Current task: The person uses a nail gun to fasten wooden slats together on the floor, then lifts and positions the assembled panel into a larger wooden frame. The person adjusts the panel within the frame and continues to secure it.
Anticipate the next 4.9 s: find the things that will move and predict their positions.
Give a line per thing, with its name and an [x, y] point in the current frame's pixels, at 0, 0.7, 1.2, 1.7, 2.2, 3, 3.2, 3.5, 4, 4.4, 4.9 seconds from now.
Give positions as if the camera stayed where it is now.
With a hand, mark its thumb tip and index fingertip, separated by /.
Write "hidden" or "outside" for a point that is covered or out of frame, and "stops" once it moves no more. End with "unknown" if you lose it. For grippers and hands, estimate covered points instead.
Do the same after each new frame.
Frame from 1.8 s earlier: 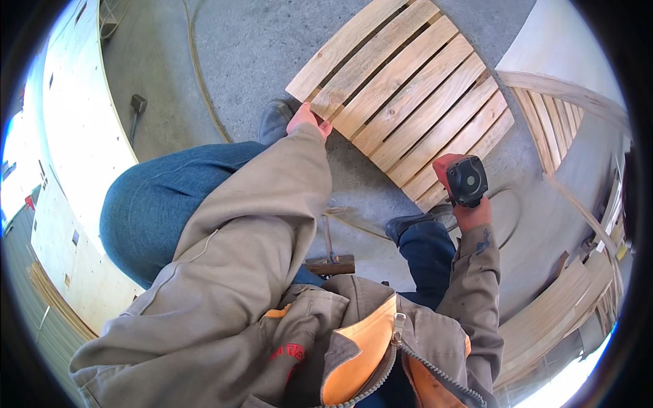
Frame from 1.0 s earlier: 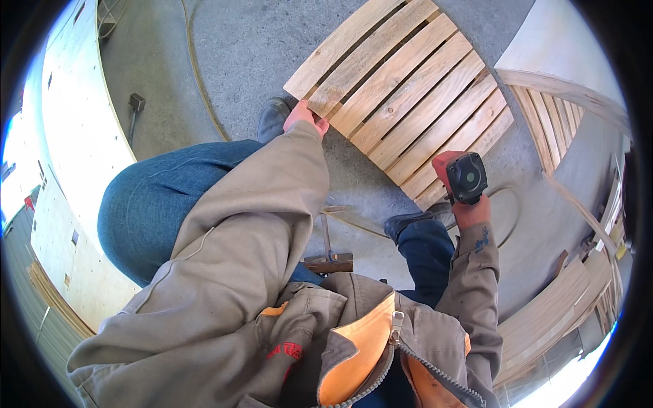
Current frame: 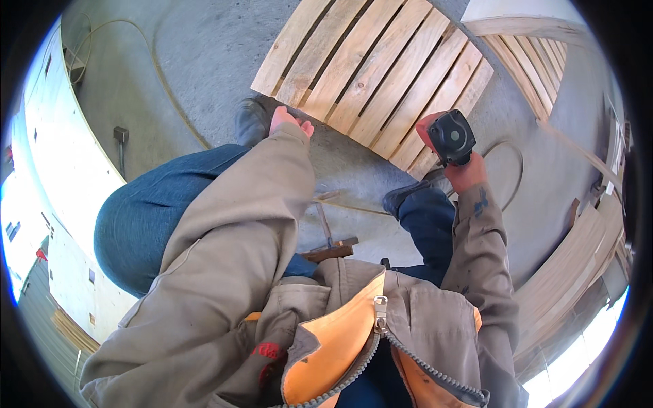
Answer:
red and black pneumatic nail gun: [447, 137] [447, 139] [449, 140] [449, 139] [449, 138] [451, 140] [454, 145] [451, 139] [449, 137] [439, 130] [383, 123]
left hand: [282, 107]/[294, 115] [298, 109]/[311, 111] [300, 109]/[312, 110] [299, 109]/[312, 112] [301, 110]/[311, 112] [319, 124]/[315, 123] [322, 118]/[320, 119] [320, 114]/[322, 116] [323, 118]/[323, 119] [325, 122]/[324, 125] [316, 115]/[311, 115]
right hand: [452, 162]/[450, 156] [453, 163]/[451, 158] [453, 164]/[451, 159] [453, 163]/[451, 159] [452, 163]/[451, 158] [453, 168]/[453, 157] [451, 166]/[452, 156] [450, 163]/[451, 156] [451, 162]/[452, 157] [442, 160]/[441, 150] [382, 153]/[381, 137]

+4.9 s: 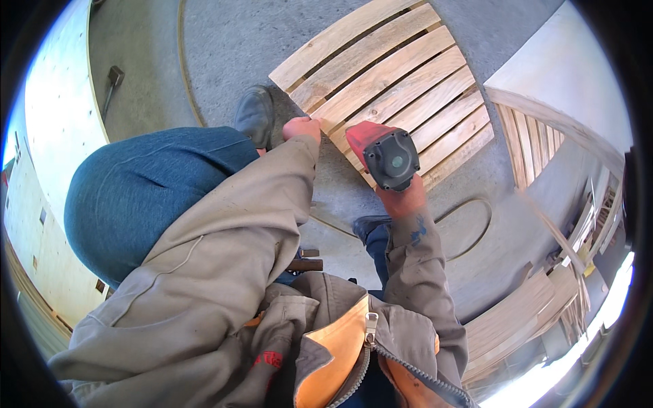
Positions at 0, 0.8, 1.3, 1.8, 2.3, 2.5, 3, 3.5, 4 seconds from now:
red and black pneumatic nail gun: [384, 154] [360, 140] [338, 148] [335, 140] [374, 144] [391, 147] [395, 152] [394, 145] [386, 134]
left hand: [315, 121]/[310, 120] [323, 125]/[317, 128] [325, 121]/[324, 129] [323, 117]/[330, 121] [317, 122]/[311, 124] [307, 114]/[300, 116] [298, 97]/[295, 101] [296, 108]/[294, 108] [300, 105]/[293, 104]
right hand: [374, 181]/[377, 166] [354, 166]/[357, 154] [343, 164]/[357, 128] [346, 157]/[347, 142] [362, 168]/[363, 153] [378, 172]/[380, 156] [381, 179]/[383, 164] [381, 172]/[384, 156] [369, 163]/[374, 141]

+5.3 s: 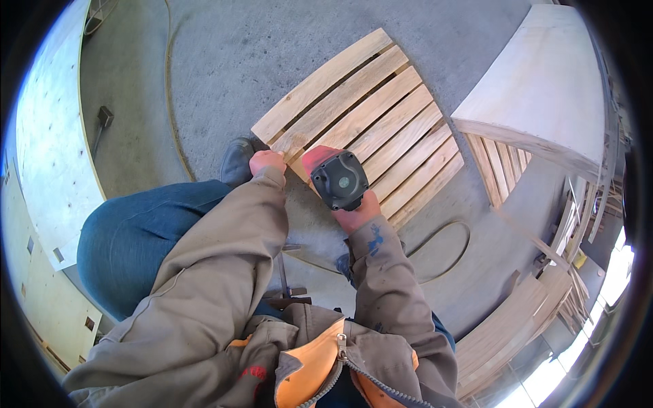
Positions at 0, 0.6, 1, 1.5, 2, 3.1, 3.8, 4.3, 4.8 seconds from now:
red and black pneumatic nail gun: [336, 175] [336, 171] [320, 165] [299, 173] [278, 169] [426, 196] [453, 156] [464, 119] [455, 122]
left hand: [278, 153]/[275, 155] [284, 151]/[279, 152] [284, 153]/[280, 153] [290, 145]/[289, 148] [286, 169]/[289, 171] [322, 100]/[313, 95] [370, 93]/[381, 73] [363, 66]/[385, 64] [357, 90]/[380, 70]
right hand: [332, 206]/[334, 191] [328, 201]/[331, 184] [315, 196]/[321, 178] [304, 196]/[305, 166] [297, 195]/[306, 158] [418, 221]/[419, 207] [449, 177]/[445, 150] [454, 145]/[455, 128] [450, 148]/[451, 128]

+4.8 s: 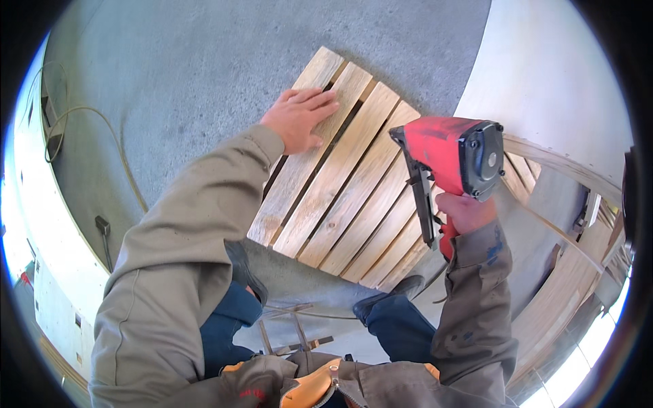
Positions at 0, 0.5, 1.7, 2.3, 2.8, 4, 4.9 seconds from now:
red and black pneumatic nail gun: [449, 158] [436, 122] [385, 60] [465, 214] [460, 226] [457, 216] [464, 206]
left hand: [319, 141]/[339, 104] [318, 138]/[338, 102] [320, 136]/[339, 103] [328, 139]/[339, 108] [349, 166]/[354, 131] [350, 163]/[352, 125] [352, 155]/[367, 122]
right hand: [445, 199]/[443, 170] [433, 162]/[431, 143] [392, 105]/[396, 104] [457, 240]/[456, 217] [453, 254]/[451, 233] [454, 245]/[450, 219] [458, 237]/[458, 213]

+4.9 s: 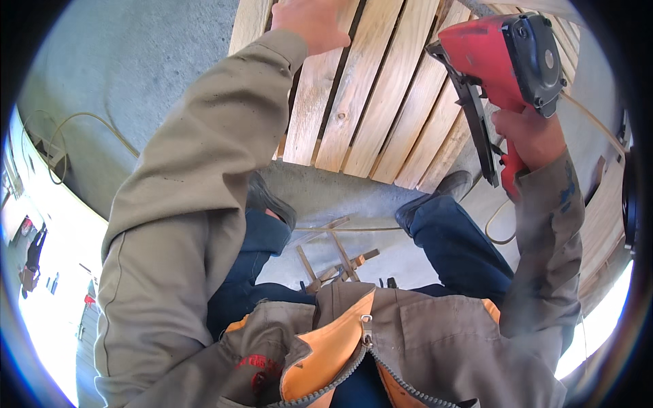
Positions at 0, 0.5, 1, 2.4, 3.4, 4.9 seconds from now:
red and black pneumatic nail gun: [500, 69] [488, 27] outside outside [515, 97] [536, 165]
left hand: [340, 34]/outside [338, 42]/outside [343, 42]/outside [343, 44]/outside [375, 61]/[370, 16] [386, 76]/[388, 45]
right hand: [502, 113]/[494, 79] [495, 82]/[484, 51] [461, 3]/outside outside [510, 139]/[508, 112] [527, 199]/[529, 179]

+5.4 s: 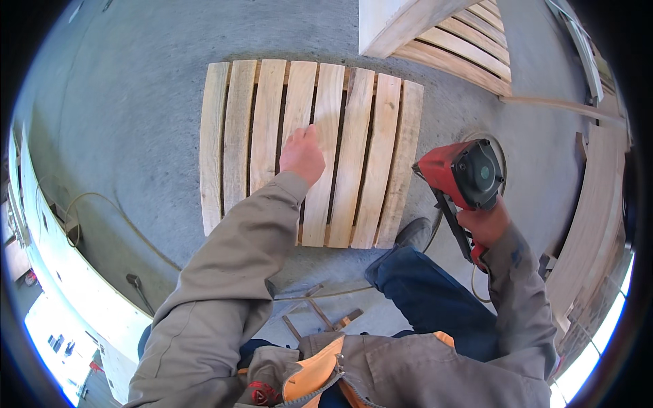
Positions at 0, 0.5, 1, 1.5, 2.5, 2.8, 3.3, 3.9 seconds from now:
red and black pneumatic nail gun: [459, 177] [454, 176] [454, 180] [456, 182] [458, 187] [457, 187] [452, 175] [382, 65]
left hand: [316, 150]/[311, 128] [308, 145]/[313, 127] [307, 145]/[314, 129] [332, 154]/[314, 126] [340, 150]/[312, 127] [339, 149]/[313, 128] stops
right hand: [463, 211]/[454, 190] [459, 215]/[452, 192] [459, 213]/[449, 193] [459, 217]/[453, 198] [462, 216]/[452, 201] [461, 216]/[452, 201] [457, 208]/[449, 190] [394, 108]/[388, 94]

